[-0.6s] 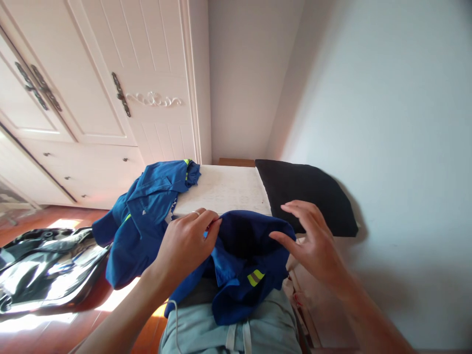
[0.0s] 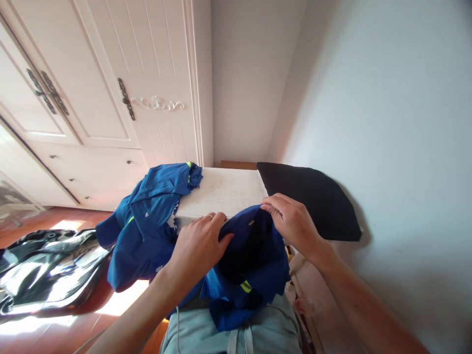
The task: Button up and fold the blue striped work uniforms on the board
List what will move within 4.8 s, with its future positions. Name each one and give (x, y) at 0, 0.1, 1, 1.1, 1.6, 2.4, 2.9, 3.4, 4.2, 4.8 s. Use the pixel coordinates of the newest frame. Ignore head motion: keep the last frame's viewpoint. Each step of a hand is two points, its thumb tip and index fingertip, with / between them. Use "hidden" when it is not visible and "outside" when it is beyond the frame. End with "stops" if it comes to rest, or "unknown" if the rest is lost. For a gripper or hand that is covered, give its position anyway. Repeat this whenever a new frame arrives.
blue work jacket with yellow reflective stripes: (243, 277) (244, 278) (244, 272) (245, 271) (242, 272) (234, 269) (233, 272) (234, 262) (229, 195) (233, 213)
left hand: (228, 232)/(223, 227) (222, 228)/(218, 233) (223, 215)/(220, 224) (223, 214)/(221, 211) (223, 236)/(223, 238) (214, 215)/(213, 211) (213, 215)/(212, 221) (205, 204)/(202, 215) (208, 92)/(206, 101) (222, 162)/(216, 166)
right hand: (265, 204)/(259, 209) (268, 206)/(262, 210) (291, 216)/(282, 219) (288, 210)/(281, 215) (279, 202)/(276, 202) (269, 223)/(267, 216) (272, 217)/(268, 219) (275, 199)/(271, 202) (264, 97)/(267, 106) (248, 162)/(250, 165)

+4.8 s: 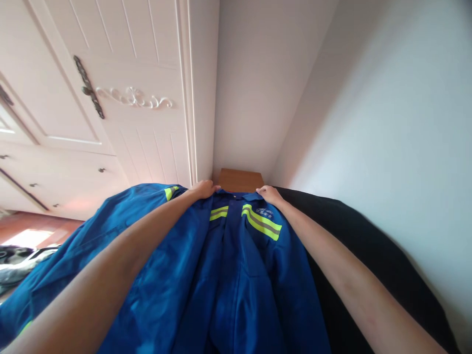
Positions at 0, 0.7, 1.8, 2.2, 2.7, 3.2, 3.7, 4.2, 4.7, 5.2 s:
blue work jacket with yellow reflective stripes: (230, 280) (220, 331) stops
left hand: (220, 187)/(212, 190) (176, 247)/(171, 219) outside outside outside outside outside outside outside outside
right hand: (257, 189)/(258, 193) (354, 335)/(341, 318) outside outside unknown

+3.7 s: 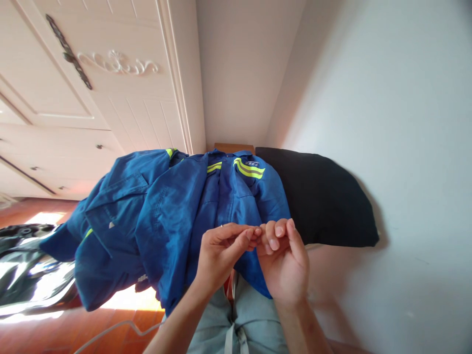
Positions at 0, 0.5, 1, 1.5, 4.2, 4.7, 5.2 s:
blue work jacket with yellow reflective stripes: (218, 208) (218, 208) (218, 208) (218, 208) (224, 208) (224, 198) (229, 201)
left hand: (257, 231)/(260, 233) (255, 232)/(260, 230) (258, 235)/(256, 236) (252, 240)/(255, 242) unknown
right hand: (291, 221)/(282, 239) (285, 219)/(282, 237) (285, 225)/(277, 244) (287, 235)/(273, 254) (313, 119)/(312, 125) (234, 150)/(233, 143) (234, 166)/(234, 159)

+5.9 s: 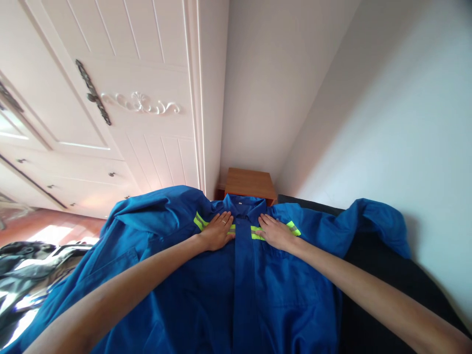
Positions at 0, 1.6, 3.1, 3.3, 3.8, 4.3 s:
blue work jacket with yellow reflective stripes: (243, 283) (241, 274) (240, 297) (240, 293) (243, 289) (242, 293)
left hand: (235, 233)/(234, 218) (227, 193)/(225, 195) (278, 263)/(274, 241) (280, 260)/(276, 240) (297, 227)/(292, 214) (307, 237)/(298, 217)
right hand: (256, 229)/(257, 217) (259, 195)/(260, 199) (442, 212)/(432, 212) outside outside (441, 306)/(451, 303)

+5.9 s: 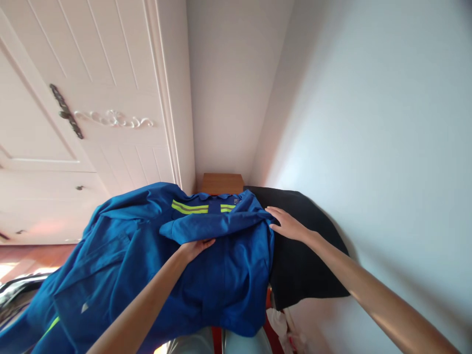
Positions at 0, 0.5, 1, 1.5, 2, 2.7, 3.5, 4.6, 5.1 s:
blue work jacket with yellow reflective stripes: (210, 264) (209, 263) (210, 263) (208, 264) (209, 262) (213, 261) (210, 259) (203, 257) (205, 256)
right hand: (271, 225)/(262, 211) (258, 230)/(252, 226) (280, 217)/(268, 215) (261, 213)/(256, 206) (248, 285)/(240, 283) (277, 234)/(274, 228) (225, 216)/(227, 208) (274, 283)/(274, 281) (274, 311)/(277, 311)

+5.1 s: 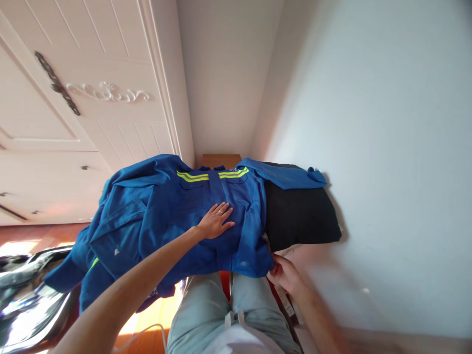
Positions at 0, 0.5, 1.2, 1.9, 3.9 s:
blue work jacket with yellow reflective stripes: (210, 218) (212, 218) (214, 217) (217, 218) (215, 238)
left hand: (234, 225)/(233, 210) (234, 225)/(233, 210) (233, 225)/(233, 210) (231, 226)/(232, 211) (131, 302)/(142, 306)

